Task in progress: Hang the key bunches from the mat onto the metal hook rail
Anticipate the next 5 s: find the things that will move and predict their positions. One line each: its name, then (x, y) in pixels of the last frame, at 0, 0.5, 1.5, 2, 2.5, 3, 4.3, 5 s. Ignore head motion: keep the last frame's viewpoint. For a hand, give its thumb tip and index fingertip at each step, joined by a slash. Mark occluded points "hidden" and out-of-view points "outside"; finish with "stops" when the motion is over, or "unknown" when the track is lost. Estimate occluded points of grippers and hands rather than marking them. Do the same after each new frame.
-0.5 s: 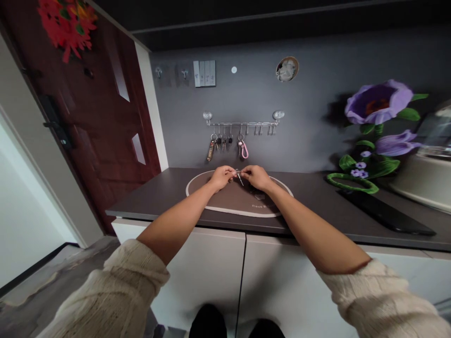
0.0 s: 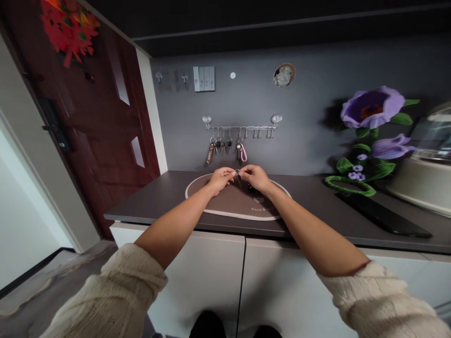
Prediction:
small silver key bunch: (238, 177) (239, 175) (250, 144) (248, 144) stops
left hand: (237, 173)/(236, 174) (236, 172)/(236, 173) (237, 178)/(238, 182) (237, 179)/(238, 182) (237, 179)/(238, 183) (238, 180)/(238, 182) (244, 182)/(244, 180) (247, 182)/(248, 183)
right hand: (240, 173)/(240, 175) (241, 171)/(243, 173) (252, 141)/(251, 140) (249, 140)/(248, 138) (250, 143)/(249, 142) (249, 147)/(249, 146) (256, 172)/(254, 170) (257, 178)/(253, 176)

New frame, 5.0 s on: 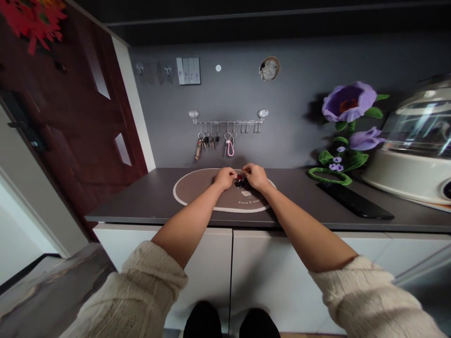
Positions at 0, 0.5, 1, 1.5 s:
left hand: (236, 176)/(237, 177) (235, 170)/(237, 172) (234, 164)/(234, 165) (235, 159)/(234, 160)
right hand: (245, 172)/(242, 170) (245, 171)/(241, 170) (244, 171)/(241, 169) (242, 162)/(241, 161)

